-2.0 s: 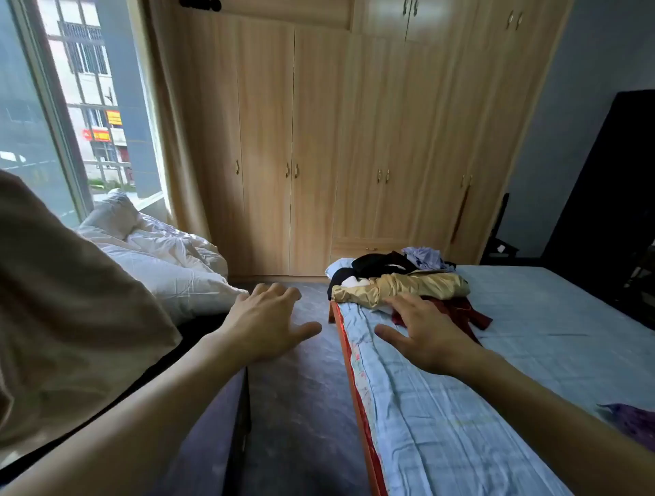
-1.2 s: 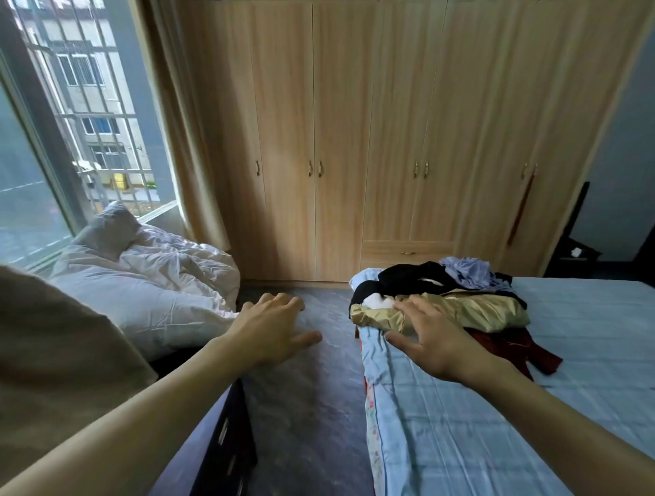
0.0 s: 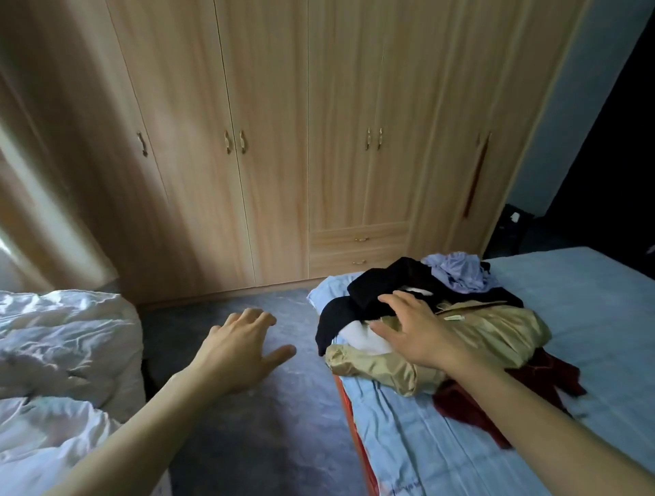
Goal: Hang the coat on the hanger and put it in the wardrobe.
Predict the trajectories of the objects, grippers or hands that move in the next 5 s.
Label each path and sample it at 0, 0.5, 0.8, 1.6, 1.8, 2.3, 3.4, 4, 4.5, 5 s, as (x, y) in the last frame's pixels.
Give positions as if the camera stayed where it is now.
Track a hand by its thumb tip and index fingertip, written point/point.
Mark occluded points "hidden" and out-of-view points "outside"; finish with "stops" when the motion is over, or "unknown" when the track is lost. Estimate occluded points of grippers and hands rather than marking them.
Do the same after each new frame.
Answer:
tan satin coat on pink hanger: (466, 337) (466, 337) (466, 337) (466, 337) (466, 337) (466, 337) (453, 362) (457, 349) (462, 314) (455, 255)
left hand: (298, 345)/(278, 316) (326, 255)/(316, 245) (339, 238)/(337, 230) (421, 252)/(422, 244) (431, 260)/(432, 254) (449, 271)/(445, 270) (440, 323)/(429, 319) (443, 305)/(443, 304) (464, 275)/(467, 272) (473, 217)/(482, 208)
right hand: (371, 322)/(380, 295) (372, 251)/(382, 238) (375, 241)/(393, 232) (453, 253)/(470, 251) (462, 261)/(477, 259) (468, 271)/(483, 269) (483, 320)/(484, 309) (494, 320)/(495, 314) (524, 299)/(526, 299) (535, 260)/(537, 259)

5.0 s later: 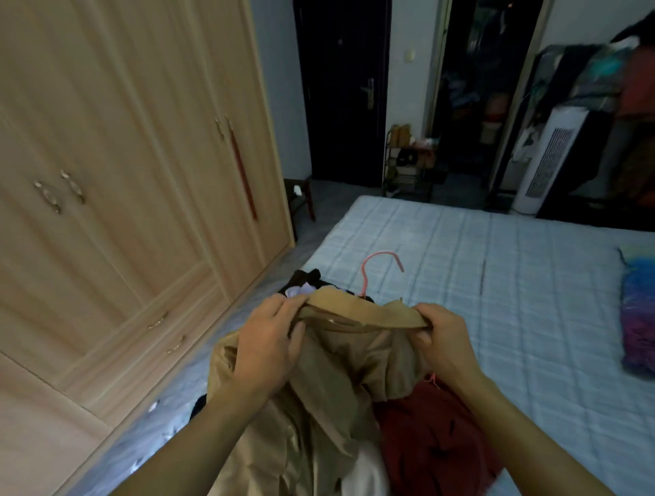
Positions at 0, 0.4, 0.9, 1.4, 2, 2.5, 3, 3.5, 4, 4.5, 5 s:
tan satin coat on pink hanger: (317, 404) (132, 478) hidden hidden hidden hidden hidden hidden hidden hidden hidden
left hand: (303, 323)/(305, 296) (183, 315)/(191, 285) outside unknown
right hand: (409, 326)/(409, 323) (357, 321)/(353, 315) (187, 243)/(174, 215) unknown

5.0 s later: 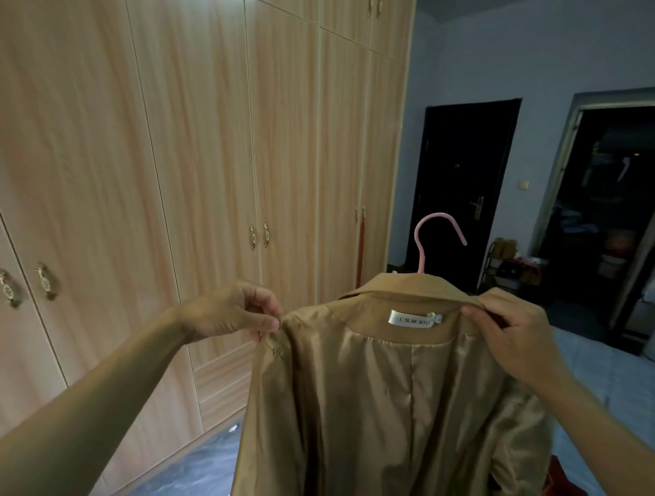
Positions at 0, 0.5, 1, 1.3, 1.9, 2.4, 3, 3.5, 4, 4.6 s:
tan satin coat on pink hanger: (394, 409) (392, 445) (292, 446) (179, 430) (66, 381) (31, 326) outside outside outside outside
light wood wardrobe door: (92, 240) (92, 240) (92, 240) (92, 240) (92, 240) (92, 240) (92, 240) (92, 240) (85, 203) (93, 207)
left hand: (280, 325)/(284, 324) (261, 365)/(266, 370) (202, 362)/(205, 361) (90, 339)/(99, 344) (20, 313)/(32, 289) (3, 265)/(6, 268) outside outside outside outside
right hand: (467, 307)/(458, 308) (463, 332)/(453, 329) (355, 333)/(348, 330) (258, 316)/(256, 317) (144, 291)/(150, 299) (85, 265)/(87, 267) outside/(4, 271) (17, 270)/(21, 264) (5, 276)/(15, 260) (28, 290)/(23, 279)

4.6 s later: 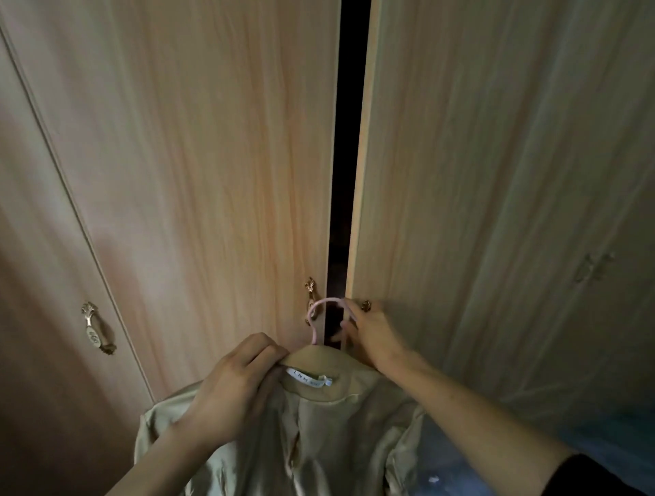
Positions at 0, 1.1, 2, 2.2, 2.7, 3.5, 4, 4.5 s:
tan satin coat on pink hanger: (297, 435) outside outside outside outside (414, 449) (397, 391) (406, 354)
light wood wardrobe door: (440, 210) (636, 243) outside outside (643, 218) stops
light wood wardrobe door: (205, 210) (205, 210) (205, 210) (205, 210) (205, 210) (205, 210) (218, 174) (204, 161)
left hand: (282, 362)/(290, 355) (486, 425)/(484, 417) (578, 426)/(569, 415) (575, 420)/(565, 413) (542, 397)/(525, 385) (388, 338)/(395, 334) (357, 287)/(353, 257) (332, 281)/(331, 251)
right hand: (343, 324)/(338, 305) (618, 448)/(612, 405) outside outside (615, 441)/(605, 406) (473, 367)/(468, 354) (446, 324)/(444, 313) (432, 300)/(428, 289)

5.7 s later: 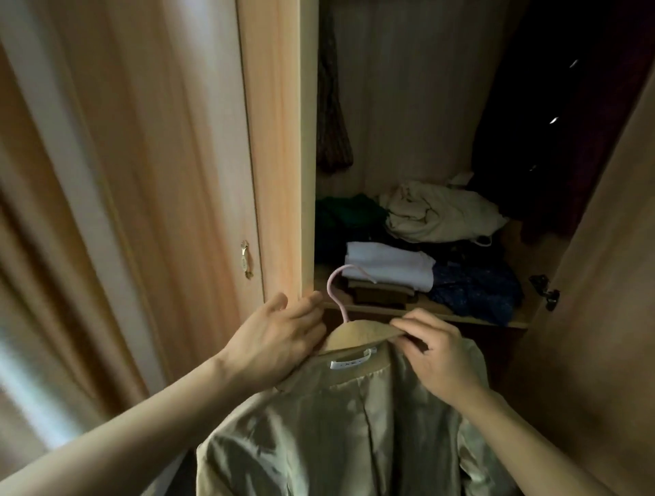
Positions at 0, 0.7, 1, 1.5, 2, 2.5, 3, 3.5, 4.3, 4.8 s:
tan satin coat on pink hanger: (353, 430) (248, 448) (265, 443) (298, 452) (334, 391) (425, 259) (454, 182) (409, 114) (384, 34) (349, 11)
light wood wardrobe door: (281, 174) (186, 169) (180, 164) (181, 158) stops
left hand: (307, 330)/(311, 324) (184, 346)/(173, 339) (194, 348)/(183, 342) (251, 353)/(256, 343) (269, 310)/(278, 296) (343, 200)/(345, 198) (376, 135)/(373, 134) (340, 85)/(335, 80) outside outside
right hand: (394, 339)/(388, 322) (312, 337)/(307, 319) (330, 332)/(326, 314) (349, 329)/(345, 308) (379, 287)/(382, 274) (415, 203)/(415, 194) (430, 148)/(431, 138) (403, 97)/(406, 87) outside outside

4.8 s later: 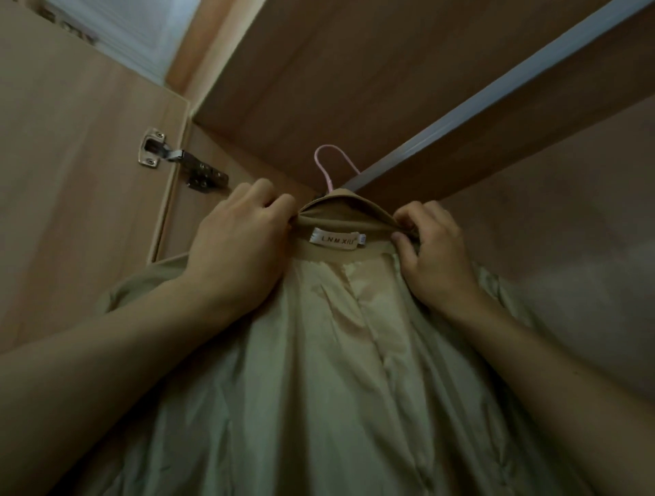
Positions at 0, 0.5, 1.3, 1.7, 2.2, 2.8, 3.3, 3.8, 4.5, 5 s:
tan satin coat on pink hanger: (333, 373) (336, 314) (355, 352) (337, 389) outside stops
left hand: (287, 220)/(285, 215) (311, 188)/(312, 185) (348, 303)/(334, 260) (331, 331)/(322, 277) outside/(312, 427) outside/(300, 490) outside unknown
right hand: (394, 233)/(392, 223) (379, 215)/(380, 210) (365, 289)/(379, 252) (369, 329)/(390, 289) (398, 436)/(411, 371) (443, 468)/(446, 398) outside/(477, 441) unknown

